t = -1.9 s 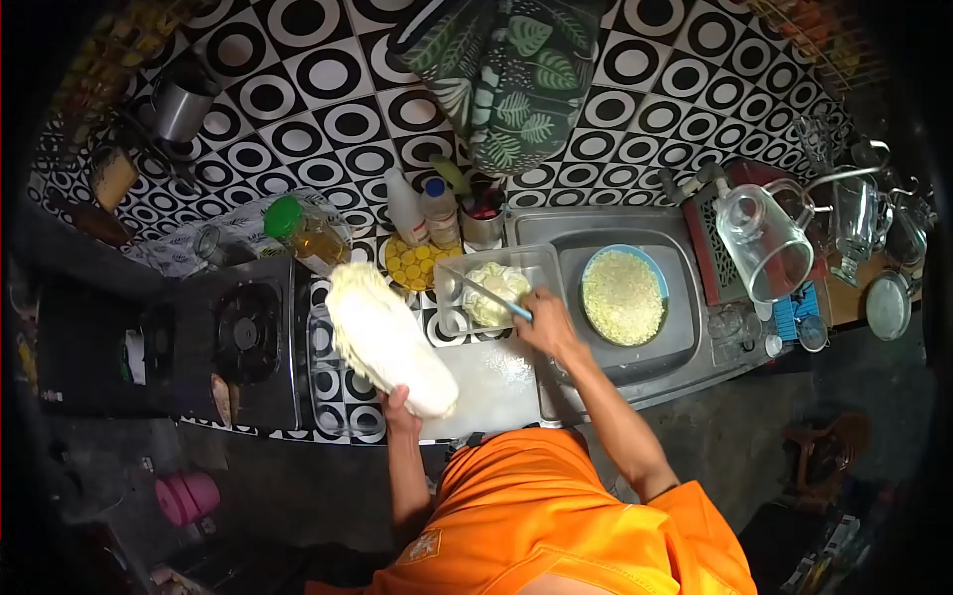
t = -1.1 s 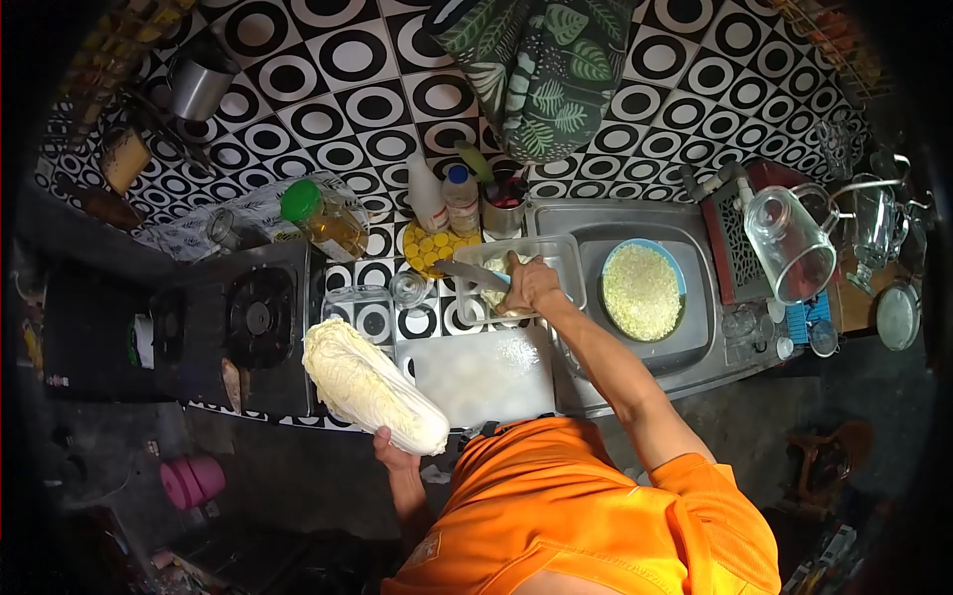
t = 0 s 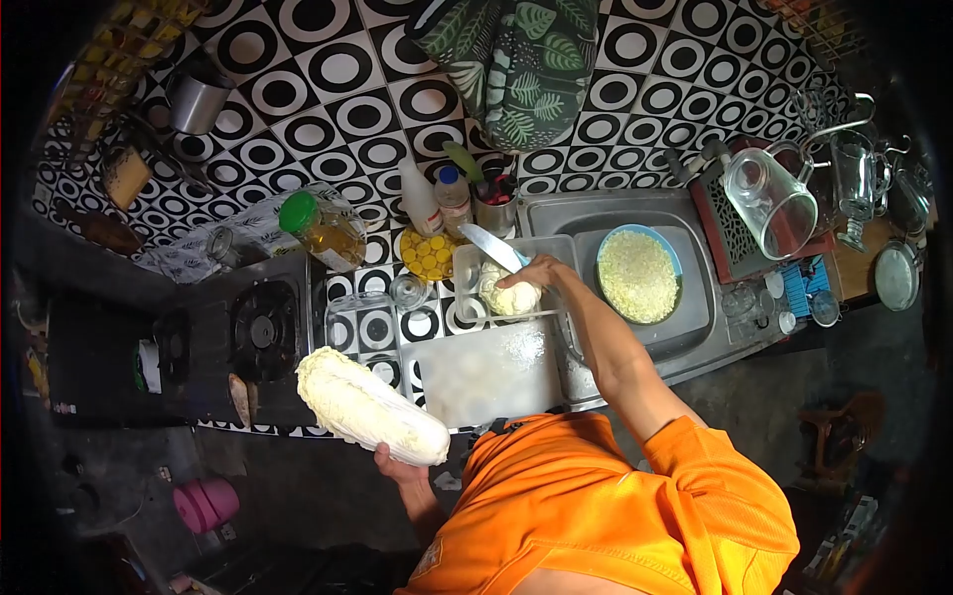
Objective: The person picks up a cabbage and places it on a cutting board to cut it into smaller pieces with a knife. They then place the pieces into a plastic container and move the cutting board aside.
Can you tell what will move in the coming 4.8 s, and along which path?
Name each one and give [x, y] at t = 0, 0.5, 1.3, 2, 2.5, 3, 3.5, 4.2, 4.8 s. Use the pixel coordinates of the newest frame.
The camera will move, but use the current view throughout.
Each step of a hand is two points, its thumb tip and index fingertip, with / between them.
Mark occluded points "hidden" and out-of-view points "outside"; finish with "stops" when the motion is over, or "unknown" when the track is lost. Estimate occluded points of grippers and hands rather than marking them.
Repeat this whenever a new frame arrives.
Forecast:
long napa cabbage: [371, 406] [377, 396] [407, 372] [432, 325] [436, 326] [426, 290] [531, 251] [543, 262] [543, 262]
small round cabbage piece: [509, 289] [503, 284] [498, 296] [498, 295] [487, 290] [550, 320] [620, 380] [580, 397] [459, 410]
kitchen knife with light blue handle: [500, 251] [489, 243] [501, 257] [503, 255] [505, 249] [597, 304] [669, 359] [621, 369] [545, 405]
left hand: [380, 445]/[379, 405] [388, 439]/[385, 398] [421, 416]/[418, 377] [439, 367]/[443, 335] [445, 362]/[446, 334] [448, 327]/[422, 296] [529, 295]/[484, 231] [553, 396]/[510, 348] [443, 417]/[452, 388]
right hand: [501, 288]/[529, 276] [491, 280]/[526, 256] [494, 284]/[509, 264] [492, 284]/[503, 281] [488, 272]/[487, 283] [566, 313]/[562, 296] [635, 387]/[633, 355] [597, 398]/[597, 364] [533, 431]/[531, 416]

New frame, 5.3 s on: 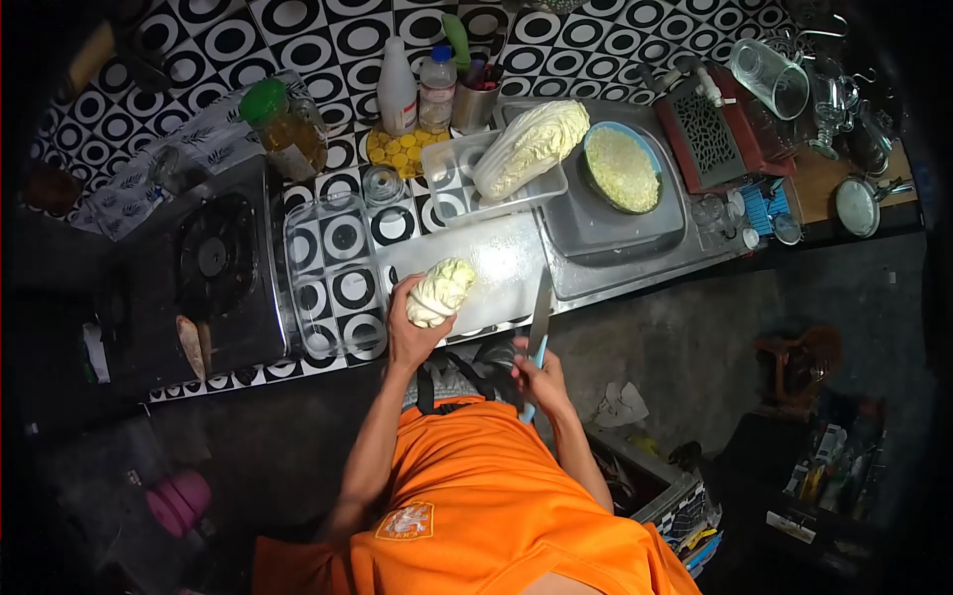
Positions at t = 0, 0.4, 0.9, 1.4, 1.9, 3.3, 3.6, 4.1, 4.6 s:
small round cabbage piece: [439, 292] [434, 306] [433, 303] [433, 303] [460, 284] [475, 286] [475, 278] [473, 278] [457, 298]
kitchen knife with light blue handle: [539, 329] [696, 321] [563, 304] [562, 308] [519, 304] [536, 304] [523, 298] [515, 302] [517, 314]
left hand: [450, 315]/[424, 279] [443, 327]/[418, 296] [442, 324]/[414, 292] [441, 324]/[411, 290] [456, 279]/[427, 251] [465, 313]/[485, 263] [468, 316]/[465, 266] [467, 301]/[463, 257] [471, 348]/[468, 294]
right hand: [517, 351]/[513, 350] [688, 321]/[652, 313] [566, 334]/[549, 342] [568, 335]/[548, 348] [522, 343]/[512, 355] [517, 345]/[520, 342] [512, 341]/[512, 340] [512, 344]/[511, 344] [512, 357]/[511, 356]

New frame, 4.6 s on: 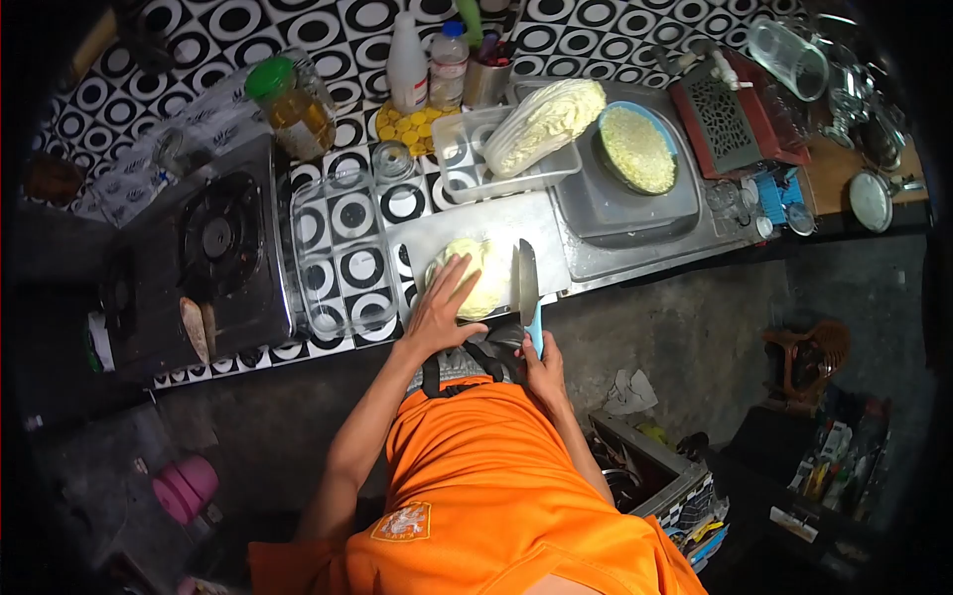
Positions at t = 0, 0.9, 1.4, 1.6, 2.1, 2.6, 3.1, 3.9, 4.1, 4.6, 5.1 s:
kitchen knife with light blue handle: [530, 295] [506, 341] [499, 351] [503, 350] [499, 351] [506, 342] [507, 338] [512, 321] [517, 306] [518, 297] [526, 284]
left hand: [483, 328]/[480, 272] [435, 299]/[441, 306] [434, 301]/[435, 305] [432, 301]/[431, 305] [430, 301]/[436, 306] [429, 299]/[436, 304] [432, 300]/[434, 304] [431, 299]/[436, 305] [428, 294]/[437, 300] stops
right hand: [525, 339]/[523, 338] [524, 369]/[526, 375] [525, 370]/[530, 380] [528, 370]/[532, 378] [526, 369]/[528, 378] [530, 365]/[536, 378] [536, 359]/[546, 373] [536, 344]/[542, 357] [539, 332]/[547, 346] [540, 317]/[550, 327] [559, 290]/[572, 308]

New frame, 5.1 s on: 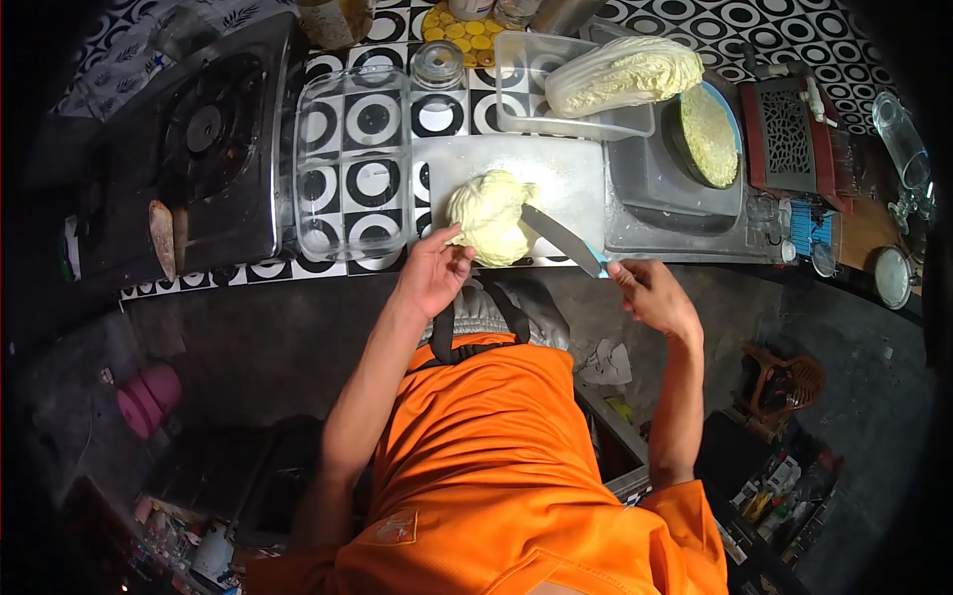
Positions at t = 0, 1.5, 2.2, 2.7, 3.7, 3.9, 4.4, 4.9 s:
kitchen knife with light blue handle: [570, 244] [587, 216] [580, 217] [563, 244] [598, 265] [572, 209] [584, 204] [529, 174]
left hand: [456, 223]/[461, 228] [474, 214]/[483, 205] [494, 239]/[467, 234] [467, 240]/[447, 206] [471, 240]/[452, 188] [472, 250]/[452, 193] [502, 238]/[458, 167] [466, 197]/[475, 188]
right hand: [609, 263]/[612, 283] [616, 225]/[606, 247] [603, 233]/[595, 250] [597, 260]/[586, 272] [611, 320]/[610, 311] [561, 249]/[561, 237] [551, 247]/[545, 221] [551, 221]/[546, 230]

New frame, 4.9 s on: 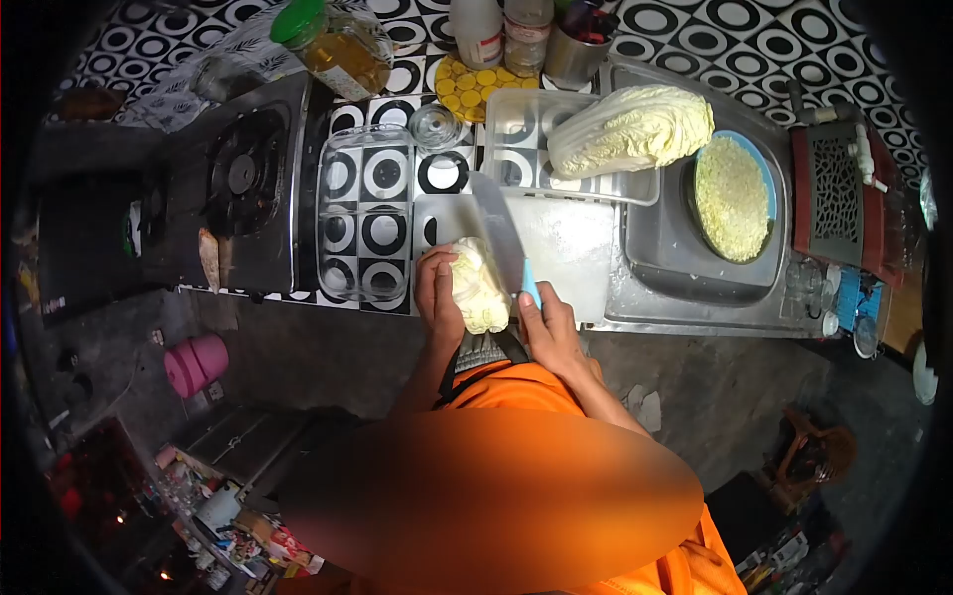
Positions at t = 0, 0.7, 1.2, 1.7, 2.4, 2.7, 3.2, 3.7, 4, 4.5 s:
kitchen knife with light blue handle: [509, 245] [520, 308] [512, 329] [529, 328] [542, 313] [547, 306] [524, 327] [546, 326] [547, 319] [537, 328]
left hand: [444, 266]/[454, 258] [435, 266]/[439, 251] [442, 265]/[445, 250] [461, 264]/[460, 252] [466, 270]/[468, 257] [468, 272]/[469, 260] [449, 269]/[454, 257] [466, 262]/[465, 257] [463, 262]/[464, 254] [466, 286]/[457, 254]
right hand: [522, 296]/[522, 301] [555, 355]/[555, 321] [551, 393]/[549, 340] [568, 392]/[562, 339] [608, 359]/[582, 338] [619, 343]/[583, 308] [560, 382]/[548, 350] [582, 354]/[566, 327] [584, 342]/[560, 321] [581, 369]/[567, 344]

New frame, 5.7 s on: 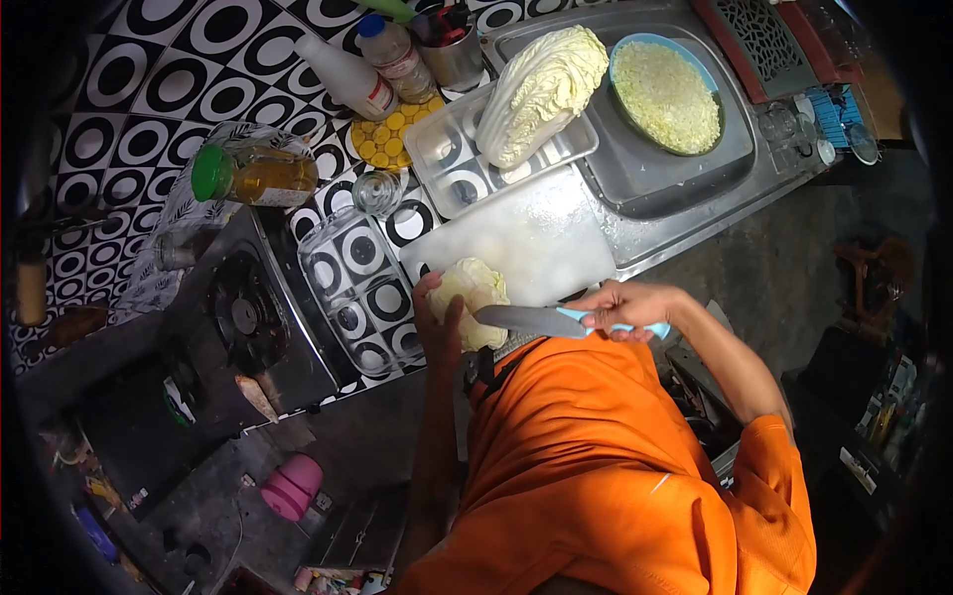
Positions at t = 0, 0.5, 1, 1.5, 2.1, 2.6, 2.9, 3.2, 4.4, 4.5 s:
small round cabbage piece: [471, 302] [473, 305] [472, 312] [470, 312] [479, 313] [479, 310] [482, 306] [486, 300] [493, 292] [493, 290]
kitchen knife with light blue handle: [545, 321] [549, 305] [530, 322] [530, 322] [535, 314] [538, 309] [536, 302] [547, 298] stops
left hand: [454, 298]/[437, 280] [470, 309]/[441, 287] [462, 321]/[423, 303] [461, 327]/[433, 302] [472, 334]/[442, 301] [448, 328]/[439, 298] [460, 321]/[440, 298] [473, 314]/[446, 289] [478, 313]/[462, 280] [470, 309]/[461, 275]
right hand: [585, 327]/[558, 314] [599, 330]/[575, 301] [580, 341]/[560, 314] [577, 335]/[558, 312] [584, 325]/[555, 301] [590, 319]/[561, 296] [590, 317]/[565, 295] [610, 320]/[582, 303] [611, 308]/[578, 291] [618, 312]/[589, 293]

